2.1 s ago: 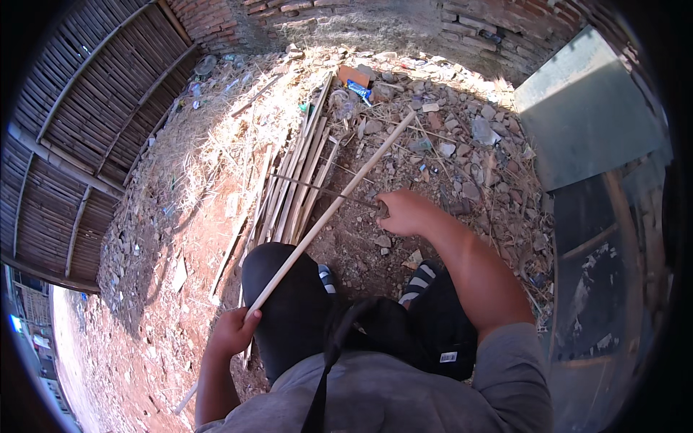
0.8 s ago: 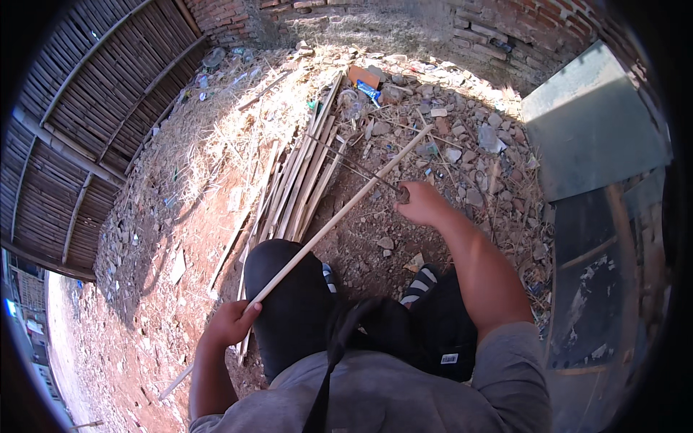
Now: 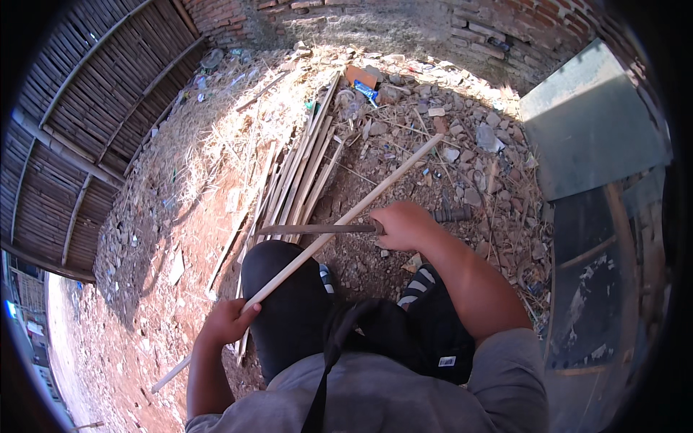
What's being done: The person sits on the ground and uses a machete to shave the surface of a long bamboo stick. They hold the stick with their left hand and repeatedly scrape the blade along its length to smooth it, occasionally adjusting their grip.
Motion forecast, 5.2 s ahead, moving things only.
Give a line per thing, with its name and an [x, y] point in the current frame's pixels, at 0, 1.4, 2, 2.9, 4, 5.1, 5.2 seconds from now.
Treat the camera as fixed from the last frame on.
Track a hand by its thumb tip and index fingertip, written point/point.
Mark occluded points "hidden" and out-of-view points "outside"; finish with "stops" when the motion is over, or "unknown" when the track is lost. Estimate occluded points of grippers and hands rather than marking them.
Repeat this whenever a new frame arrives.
machete: [357, 228] [347, 243] [394, 175] [396, 174] [378, 199] [357, 228] [364, 211]
left hand: [257, 306]/[245, 318] [255, 306]/[246, 319] [243, 327]/[236, 341] [241, 322]/[233, 333] [240, 323]/[229, 332] [244, 318]/[234, 321] [244, 318]/[235, 321]
right hand: [387, 233]/[386, 223] [371, 250]/[366, 235] [401, 207]/[403, 190] [411, 198]/[412, 188] [406, 210]/[406, 196] [386, 231]/[384, 221] [390, 226]/[389, 216]

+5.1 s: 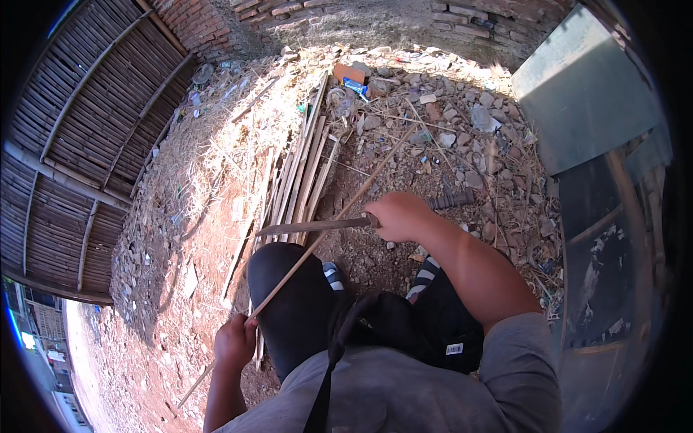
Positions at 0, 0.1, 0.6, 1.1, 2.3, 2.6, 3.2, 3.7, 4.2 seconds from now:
machete: [355, 222] [361, 205] [377, 173] [386, 165] [362, 209] [376, 180] [362, 207] [382, 178] [376, 171]
right hand: [384, 222]/[381, 212] [388, 216]/[386, 207] [395, 200]/[397, 189] [398, 196]/[400, 181] [386, 220]/[389, 208] [388, 208]/[390, 194] [391, 217]/[390, 207] [399, 201]/[403, 193] [397, 197]/[396, 187]

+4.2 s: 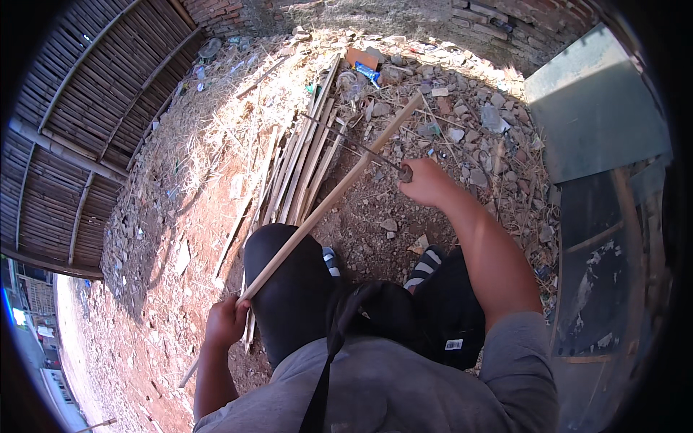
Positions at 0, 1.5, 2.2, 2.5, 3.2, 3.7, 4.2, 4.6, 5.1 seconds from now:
long bamboo stick: [303, 231] [300, 237] [303, 237] [304, 241] [294, 229] [292, 239] [303, 248] [303, 256] [307, 255]
machete: [382, 159] [403, 154] [374, 178] [359, 206] [378, 178] [372, 175] [363, 194] [368, 191] [358, 213]
left hand: [247, 302]/[237, 311] [245, 300]/[235, 305] [247, 304]/[237, 307] [246, 300]/[235, 304] [248, 302]/[247, 319] [260, 310]/[252, 320] [267, 315]/[262, 324] stops
right hand: [402, 188]/[402, 177] [415, 183]/[416, 177] [400, 197]/[400, 186] [389, 212]/[387, 206] [395, 199]/[398, 190] [387, 199]/[392, 191] [383, 211]/[385, 199] [392, 207]/[393, 195] [386, 216]/[388, 206]

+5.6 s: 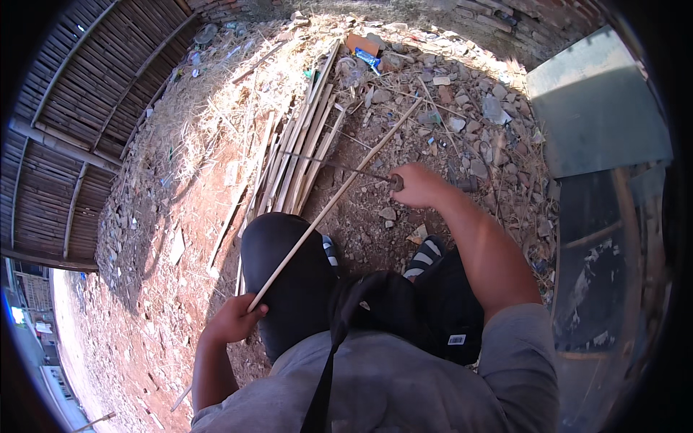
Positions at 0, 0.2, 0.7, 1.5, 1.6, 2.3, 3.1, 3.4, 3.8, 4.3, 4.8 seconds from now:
machete: [374, 175] [377, 170] [358, 204] [357, 200] [353, 219] [385, 156] [384, 154] [352, 218] [359, 195] [351, 212] [354, 206]
right hand: [393, 198]/[394, 187] [400, 191]/[401, 184] [389, 208]/[389, 199] [385, 209]/[383, 198] [383, 215]/[381, 204] [405, 182]/[405, 176] [400, 185]/[398, 173] [383, 217]/[379, 205] [386, 208]/[383, 195] [378, 216]/[375, 198] [383, 209]/[381, 198]

